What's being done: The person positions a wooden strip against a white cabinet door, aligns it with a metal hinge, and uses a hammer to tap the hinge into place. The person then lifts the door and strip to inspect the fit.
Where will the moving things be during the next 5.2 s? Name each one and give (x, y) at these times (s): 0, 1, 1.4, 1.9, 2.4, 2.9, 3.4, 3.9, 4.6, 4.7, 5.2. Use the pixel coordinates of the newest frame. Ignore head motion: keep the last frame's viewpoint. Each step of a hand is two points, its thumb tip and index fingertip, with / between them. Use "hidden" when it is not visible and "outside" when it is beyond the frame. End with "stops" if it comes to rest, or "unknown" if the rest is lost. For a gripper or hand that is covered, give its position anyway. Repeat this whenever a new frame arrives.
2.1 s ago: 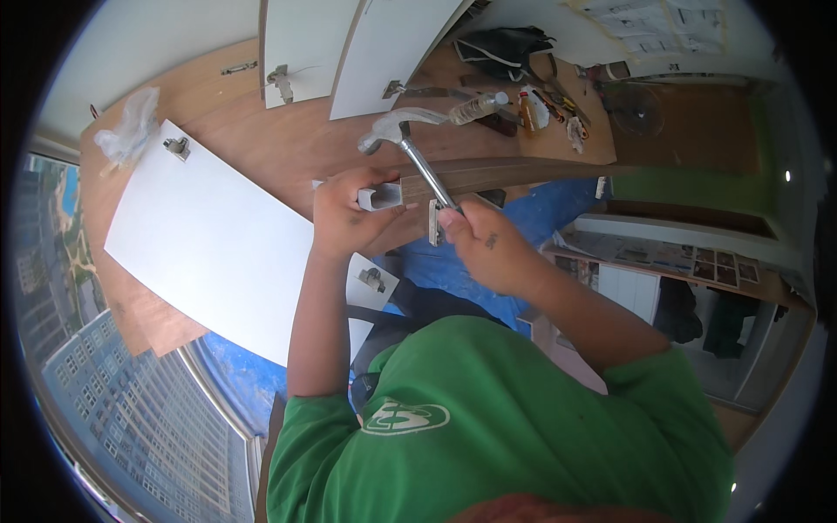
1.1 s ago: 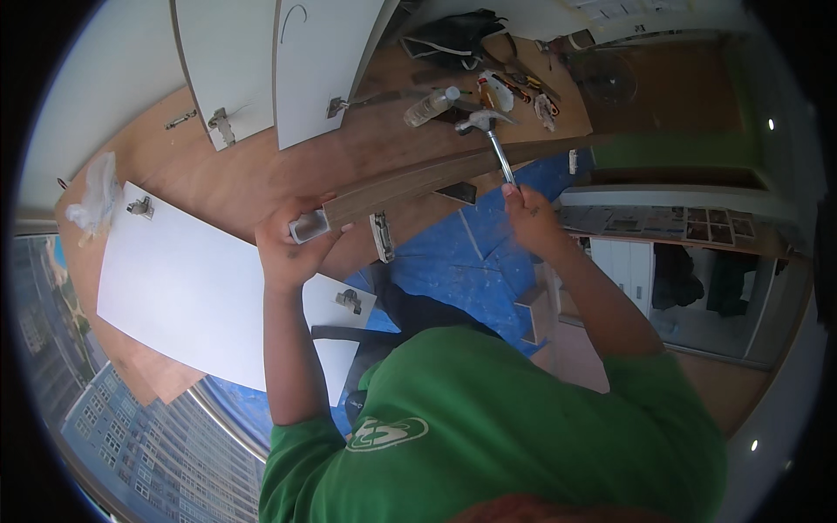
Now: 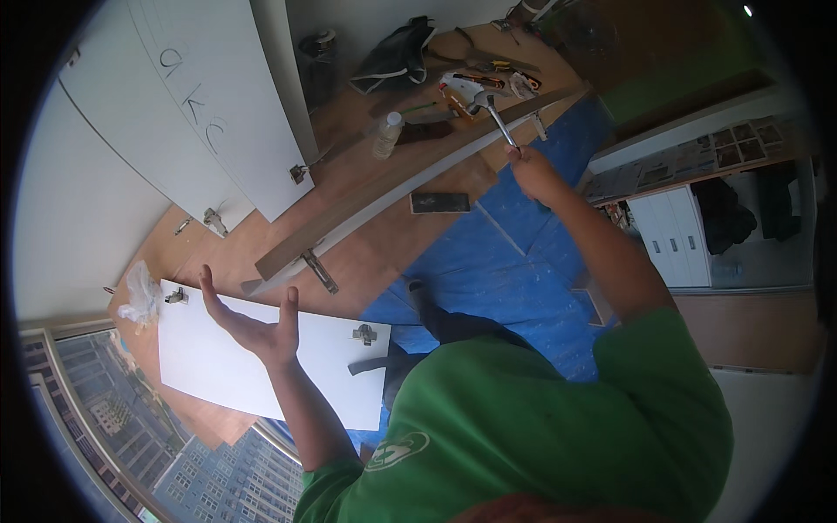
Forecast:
claw hammer: (502, 128) (546, 100) (597, 126) (524, 148) (518, 131) stops
wood-grain cabinet door with edge strip: (405, 177) (474, 140) (467, 151) (460, 144) (457, 157) (464, 154) (453, 156) (451, 155) (458, 169) (463, 165) (408, 171)
dark rectangular sharpening stone: (439, 203) (439, 203) (439, 203) (439, 203) (439, 203) (452, 192) (525, 139) (517, 105) stops
left hand: (300, 277)/(220, 260) (427, 180)/(412, 169) (435, 185)/(416, 167) (424, 173)/(409, 144) (418, 176)/(398, 150) (415, 180)/(396, 152) (416, 181)/(394, 156) (418, 179)/(394, 157) (443, 197)/(425, 166) (445, 192)/(429, 163) (412, 173)/(390, 159)
right hand: (507, 148)/(510, 169) (548, 109)/(551, 124) (586, 135)/(577, 148) (520, 164)/(523, 167) (488, 174)/(490, 160) (462, 212)/(451, 192) (521, 150)/(519, 128) (518, 131)/(519, 122) (533, 199)/(527, 202) (548, 188)/(545, 192) (482, 148)/(477, 124)

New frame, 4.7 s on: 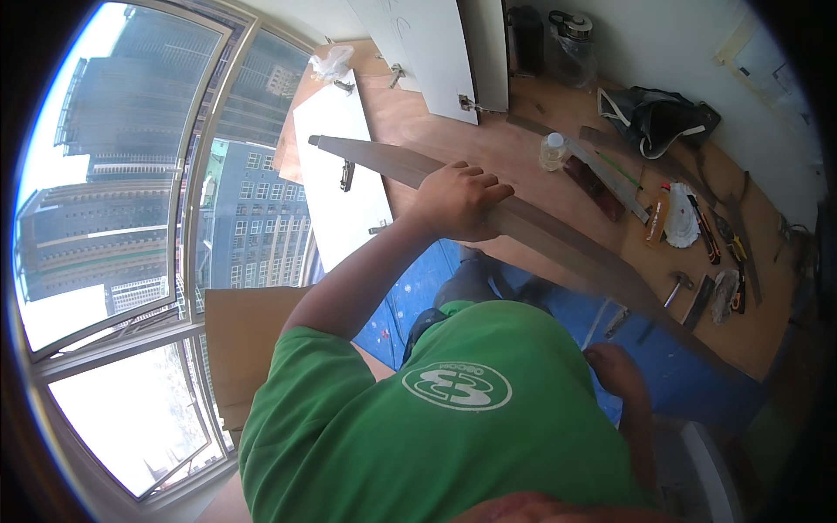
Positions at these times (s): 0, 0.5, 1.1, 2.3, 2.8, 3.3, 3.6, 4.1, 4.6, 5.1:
wood-grain cabinet door with edge strip: (536, 231) (514, 186) (455, 172) (448, 174) (451, 202) (471, 212) (482, 206) (526, 188) (530, 182) (527, 176)
left hand: (492, 225)/(508, 193) (464, 175)/(459, 148) (350, 139)/(352, 131) (350, 140)/(353, 136) (350, 159)/(373, 164) (372, 258)/(377, 267) (367, 264)/(382, 270) (366, 262)/(378, 264) (328, 262)/(339, 261) (317, 247)/(325, 246)
right hand: (588, 357)/(585, 357) (570, 244)/(599, 226) (584, 260)/(610, 245) (576, 260)/(608, 249) (546, 297)/(572, 275) (555, 298)/(576, 273) (574, 285)/(592, 260) (612, 269)/(630, 248) (614, 263)/(633, 244) (601, 248)/(620, 233)

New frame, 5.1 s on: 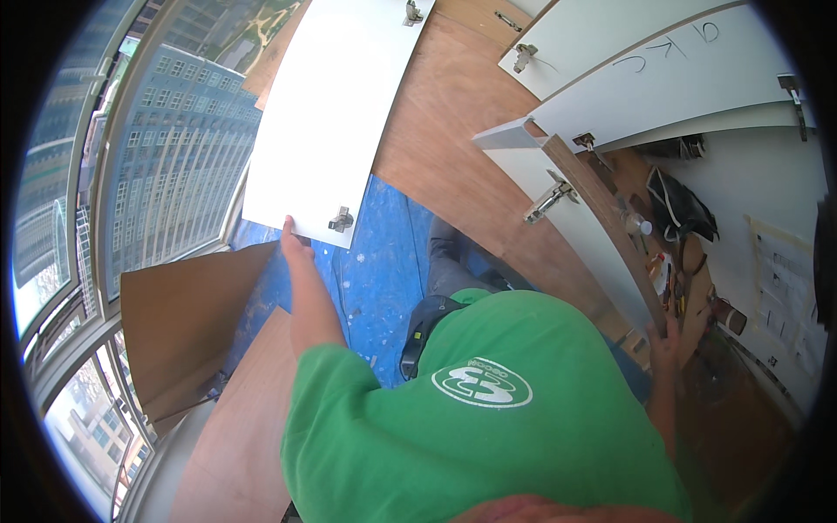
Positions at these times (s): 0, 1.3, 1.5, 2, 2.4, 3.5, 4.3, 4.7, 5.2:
wood-grain cabinet door with edge strip: (595, 229) (574, 291) (565, 288) (540, 271) (553, 248) (545, 233) (529, 238) (538, 235) (582, 269)
white cabinet door with two hinges: (327, 111) (353, 69) stops
left hand: (285, 215)/(292, 214) (434, 141)/(445, 149) (419, 135)/(425, 144) (444, 144)/(427, 155) (469, 98)/(449, 111) (372, 95)/(377, 101) (340, 101)/(345, 99) (563, 319)/(542, 304) (611, 295)/(632, 280)
right hand: (649, 323)/(658, 313) (594, 367)/(607, 338) (638, 322)/(633, 332) (620, 325)/(609, 332) (655, 336)/(645, 341) (650, 322)/(647, 315) (636, 310)/(627, 313) (631, 303)/(623, 305) (633, 315)/(619, 312)

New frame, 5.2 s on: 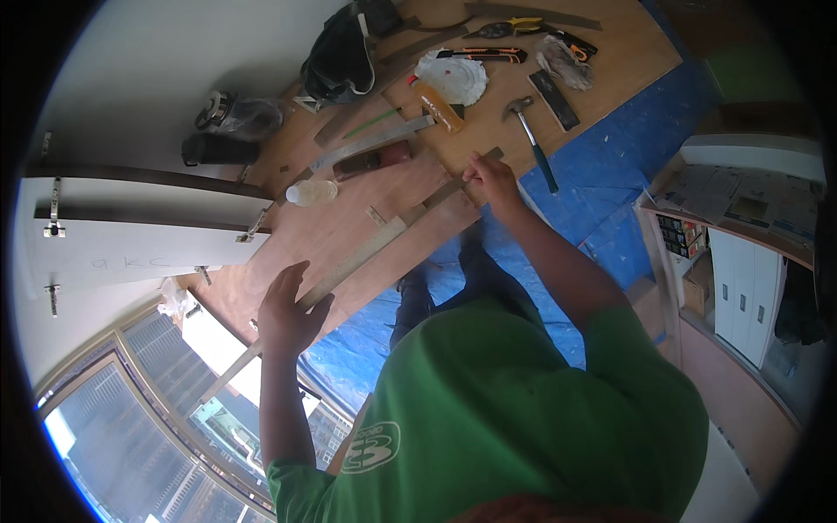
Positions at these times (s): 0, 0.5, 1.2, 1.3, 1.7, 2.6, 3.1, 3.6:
wood-grain cabinet door with edge strip: (347, 268) (348, 270) (345, 273) (344, 274) (349, 274) (360, 257) stops
black and orange utility knife: (484, 54) (484, 54) (484, 55) (496, 62) (510, 172) (453, 232) stops
left hand: (324, 297)/(309, 268) (328, 299)/(318, 292) (334, 301)/(322, 285) (334, 300)/(321, 283) (332, 299)/(320, 281) (357, 272)/(352, 244) stops
right hand: (472, 155)/(465, 173) (493, 70)/(496, 55) (498, 70)/(499, 59) (506, 82)/(508, 72) (504, 186)/(505, 175) (453, 241)/(451, 229) stops

